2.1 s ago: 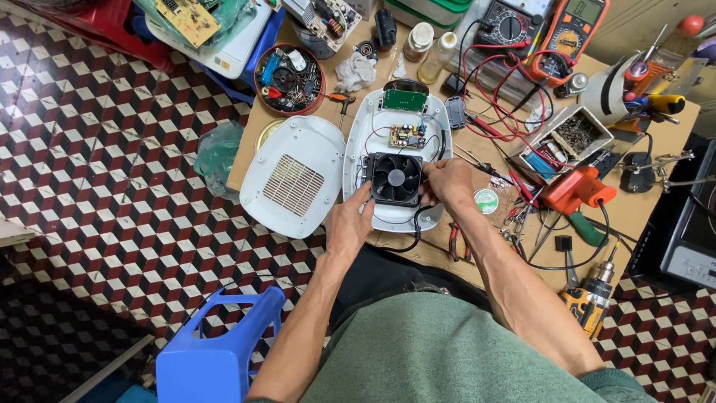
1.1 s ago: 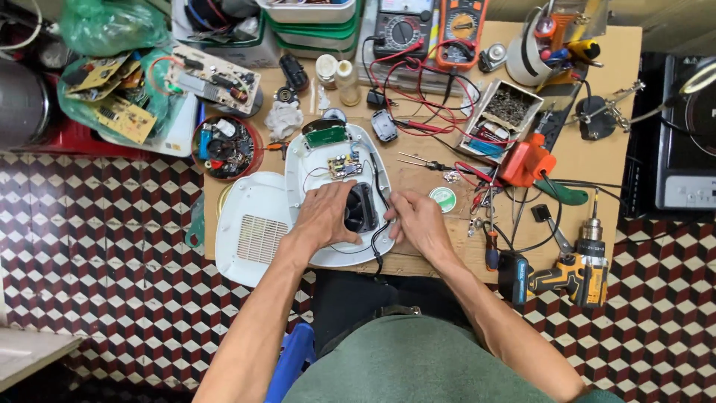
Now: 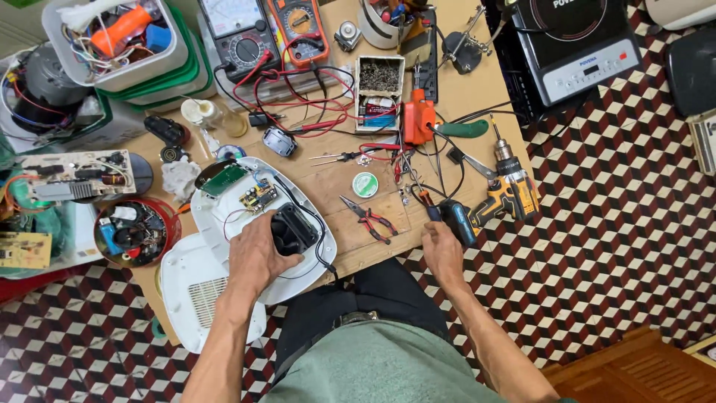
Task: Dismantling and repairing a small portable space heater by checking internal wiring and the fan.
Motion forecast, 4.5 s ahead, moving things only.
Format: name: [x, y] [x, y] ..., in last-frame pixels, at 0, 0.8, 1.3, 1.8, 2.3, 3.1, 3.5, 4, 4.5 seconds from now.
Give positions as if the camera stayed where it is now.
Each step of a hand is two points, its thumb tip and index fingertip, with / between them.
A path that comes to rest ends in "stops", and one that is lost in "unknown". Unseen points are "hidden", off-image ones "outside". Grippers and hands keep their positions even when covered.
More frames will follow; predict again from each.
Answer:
screwdriver with dark blue and orange handle: [431, 209] [452, 254] [289, 240] [268, 224] [269, 222] [285, 227] [436, 223] [376, 210] [383, 205]
right hand: [428, 231]/[430, 224] [447, 258]/[462, 248] [293, 241]/[302, 227] [271, 225]/[276, 213] [271, 223]/[275, 210] [277, 232]/[284, 212] [434, 242]/[443, 214] [385, 219]/[381, 198] [420, 207]/[418, 209]

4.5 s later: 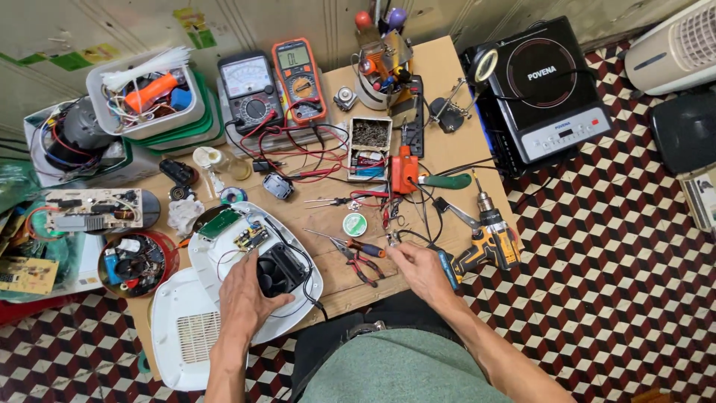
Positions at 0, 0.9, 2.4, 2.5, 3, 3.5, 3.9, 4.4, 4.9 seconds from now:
orange soldering gun: [405, 172] [405, 172] [405, 172] [405, 172] [405, 172] [415, 178] [448, 181] [471, 158] [456, 159]
left hand: [292, 299]/[254, 246] [342, 262]/[339, 249] [346, 270]/[340, 256] [345, 272]/[340, 257] [334, 289]/[323, 279] [325, 296]/[315, 288] [323, 294]/[313, 287] [362, 263]/[343, 238] [369, 284]/[352, 252]
right hand: [392, 252]/[391, 253] [438, 199]/[439, 179] [435, 180]/[443, 160] [446, 189]/[456, 171] [462, 236]/[460, 233] [421, 184]/[446, 161] [478, 179]/[482, 179] [500, 169]/[501, 170] [487, 176]/[491, 171]

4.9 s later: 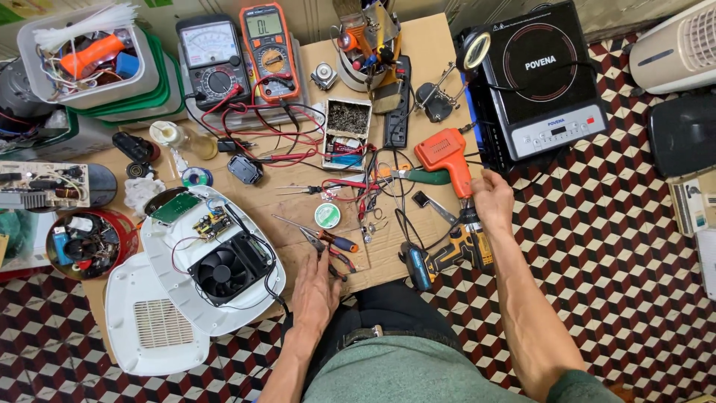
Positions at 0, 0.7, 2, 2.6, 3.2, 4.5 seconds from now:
white heater housing with black fan: [213, 260] [213, 260] [214, 249] [265, 234] [213, 259] [213, 259]
white heater cover with vent grille: [156, 316] [156, 316] [156, 316] [156, 316] [189, 301] [211, 263]
left hand: [338, 283]/[322, 248] [292, 303]/[292, 295] [195, 321]/[185, 297] [158, 336]/[147, 326] [142, 374]/[143, 362] [139, 301]/[130, 294]
right hand: [475, 180]/[480, 173] [473, 221]/[463, 218] [270, 274]/[263, 256] [294, 286]/[295, 260] [162, 346]/[181, 319] [203, 323]/[213, 308]

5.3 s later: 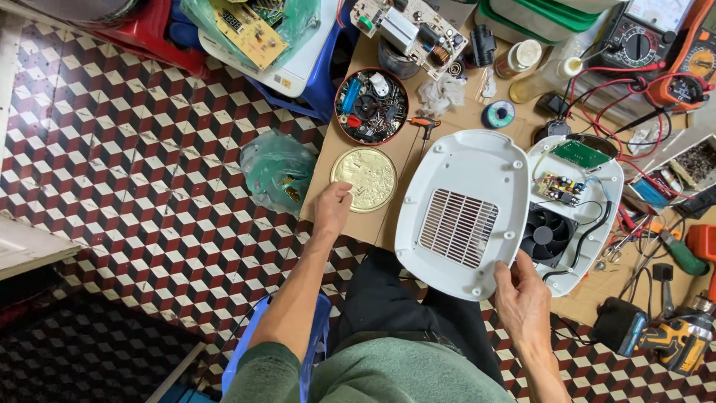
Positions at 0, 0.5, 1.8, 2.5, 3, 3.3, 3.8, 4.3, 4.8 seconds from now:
white heater cover with vent grille: [463, 214] [440, 225] [421, 186] stops
left hand: [350, 195]/[349, 185] [351, 191]/[349, 181] [399, 204]/[402, 194] [494, 275]/[502, 249] [518, 283]/[525, 263] [510, 258]/[513, 242] [512, 253]/[514, 237] [519, 243]/[522, 236] [538, 257]/[550, 243]
right hand: [502, 264]/[503, 250] [477, 266]/[481, 251] [445, 258]/[447, 246] [502, 277]/[495, 271] [527, 284]/[519, 281] [542, 276]/[539, 273] [546, 266]/[542, 264] [535, 256]/[530, 258] [542, 263]/[539, 263]

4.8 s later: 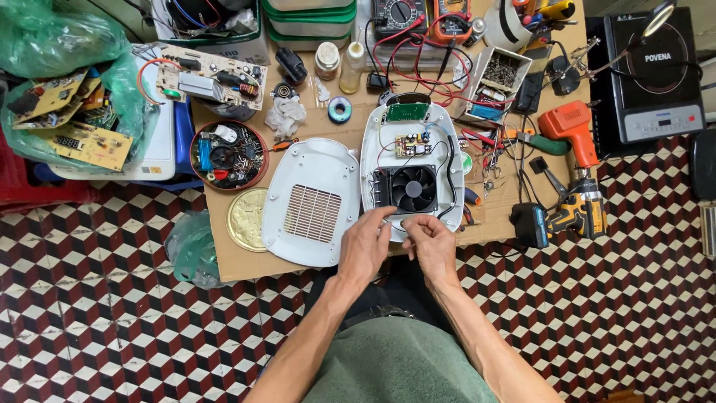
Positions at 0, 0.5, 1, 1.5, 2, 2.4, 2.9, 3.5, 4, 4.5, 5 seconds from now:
white heater cover with vent grille: [312, 201] [312, 201] [312, 201] [308, 202] [290, 241] [264, 247] [269, 225] [279, 227] stops
left hand: [386, 225]/[390, 208] [387, 232]/[389, 216] [272, 220]/[264, 221] [262, 207]/[253, 208] [243, 273]/[238, 276] [253, 294]/[255, 297] [285, 266]/[288, 260] [434, 210]/[432, 199] [485, 213]/[489, 202] [454, 210]/[454, 192] [461, 203]/[449, 196]
right hand: [407, 223]/[407, 224] [398, 230]/[393, 230] [416, 223]/[409, 224] [353, 249]/[349, 250] [340, 248]/[339, 252] [315, 255]/[317, 251] [326, 260]/[328, 254] [478, 216]/[467, 212] [553, 167]/[545, 166] [544, 91]/[534, 87] [500, 129]/[491, 129]

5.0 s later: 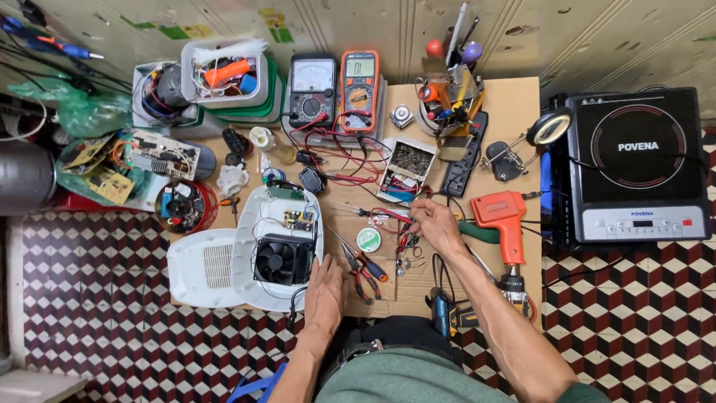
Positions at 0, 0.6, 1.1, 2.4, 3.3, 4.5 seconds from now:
white heater housing with black fan: [279, 249] [279, 249] [279, 249] [251, 277] [269, 264] [282, 248]
screwdriver with dark blue and orange handle: [371, 265] [367, 259] [350, 265] stops
left hand: [346, 279]/[338, 270] [322, 287]/[318, 284] [265, 279]/[258, 278] [209, 280]/[222, 274] [230, 266]/[242, 264] [253, 239]/[252, 246]
right hand: [414, 212]/[410, 209] [371, 274]/[381, 264] [357, 281]/[361, 275] [283, 280]/[292, 259] [293, 270]/[307, 256] [392, 244]/[398, 228]

